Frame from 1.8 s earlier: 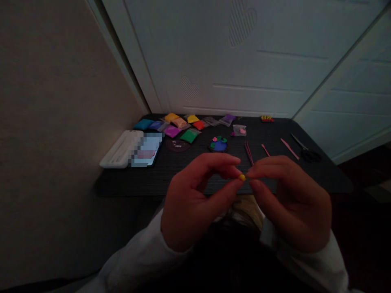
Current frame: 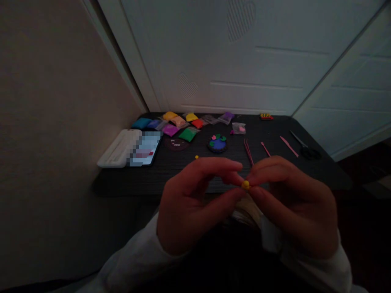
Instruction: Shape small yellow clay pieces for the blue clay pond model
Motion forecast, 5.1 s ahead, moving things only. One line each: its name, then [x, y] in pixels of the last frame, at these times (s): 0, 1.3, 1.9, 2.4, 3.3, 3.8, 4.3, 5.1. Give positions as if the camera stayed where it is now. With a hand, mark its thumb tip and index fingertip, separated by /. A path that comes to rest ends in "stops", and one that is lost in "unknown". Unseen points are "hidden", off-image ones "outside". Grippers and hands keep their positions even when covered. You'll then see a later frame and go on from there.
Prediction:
small curved yellow clay piece: [246, 185] [244, 185] [245, 185] [234, 174] [237, 173] [238, 173] [242, 178] [242, 181]
left hand: [239, 196]/[243, 169] [237, 193]/[242, 164] [237, 194]/[243, 165] [233, 179]/[228, 157] [237, 178]/[231, 159] [237, 181]/[230, 159] [240, 185]/[235, 161] [236, 196]/[247, 166]
right hand: [252, 195]/[250, 188] [251, 197]/[249, 186] [250, 195]/[248, 188] [254, 192]/[252, 182] [248, 192]/[245, 183] [249, 192]/[247, 181] [248, 190]/[247, 179] [246, 187]/[246, 183]

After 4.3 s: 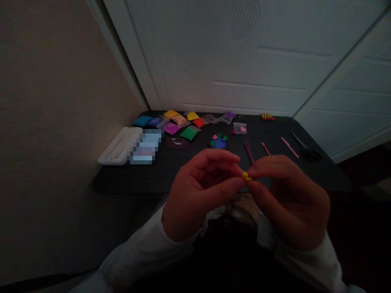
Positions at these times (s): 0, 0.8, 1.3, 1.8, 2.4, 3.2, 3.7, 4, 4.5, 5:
small curved yellow clay piece: [246, 177] [246, 180] [245, 183] [245, 184] [246, 187] [246, 188] [243, 185] [237, 176] [232, 168] [224, 139]
left hand: [243, 184]/[239, 160] [239, 195]/[252, 164] [239, 198]/[253, 165] [236, 200]/[248, 169] [232, 203]/[255, 175] [234, 203]/[256, 177] [233, 194]/[241, 161] [230, 183]/[233, 155] [227, 172]/[228, 148] [223, 140]/[224, 127]
right hand: [251, 189]/[251, 178] [249, 186]/[249, 181] [254, 189]/[249, 183] [251, 190]/[248, 181] [248, 190]/[246, 184] [248, 193]/[246, 186] [244, 189]/[242, 184] [239, 181]/[237, 177] [238, 172]/[234, 167] [236, 169]/[232, 167]

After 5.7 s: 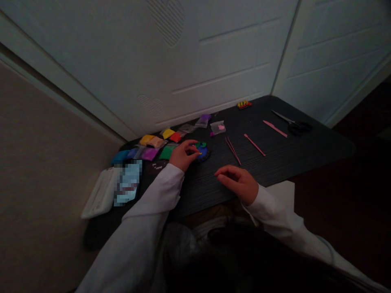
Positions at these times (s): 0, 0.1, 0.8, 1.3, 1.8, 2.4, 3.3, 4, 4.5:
small curved yellow clay piece: [199, 154] [199, 154] [200, 156] [200, 156] [200, 156] [200, 156] hidden [199, 161] [206, 174]
left hand: [199, 150]/[198, 143] [199, 151]/[198, 143] [188, 147]/[187, 142] [191, 151]/[190, 149] [189, 152]/[188, 149] [186, 152]/[186, 148] unknown

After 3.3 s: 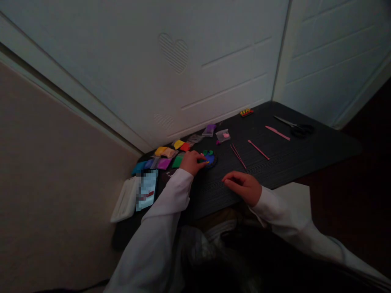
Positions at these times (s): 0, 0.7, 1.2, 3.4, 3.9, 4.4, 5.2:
small curved yellow clay piece: hidden [207, 167] [214, 179] stops

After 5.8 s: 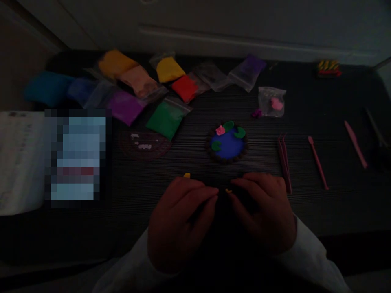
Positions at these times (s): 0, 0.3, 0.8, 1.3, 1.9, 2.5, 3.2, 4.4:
small curved yellow clay piece: [229, 191] [229, 191] [229, 191] [229, 191] [229, 191] [229, 191] [232, 199] [230, 194]
left hand: [210, 199]/[217, 191] [211, 200]/[218, 191] [211, 200]/[219, 192] [213, 199]/[219, 192] [213, 199]/[219, 191] [212, 200]/[218, 191] [218, 204]/[224, 193] [225, 201]/[225, 175]
right hand: [234, 196]/[233, 181] [233, 196]/[232, 183] [234, 198]/[232, 184] [233, 199]/[232, 185] [233, 196]/[231, 184] [233, 198]/[232, 190] [237, 206]/[234, 198] [239, 200]/[239, 192]

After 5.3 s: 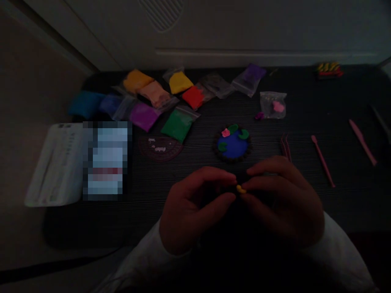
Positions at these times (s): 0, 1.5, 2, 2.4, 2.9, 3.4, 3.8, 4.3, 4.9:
right hand: [247, 196]/[245, 189] [242, 200]/[241, 194] [242, 198]/[240, 193] [240, 198]/[240, 193] [240, 198]/[240, 193] [241, 197]/[239, 193] [240, 197]/[238, 194] [242, 199]/[241, 194] [242, 199]/[241, 195]

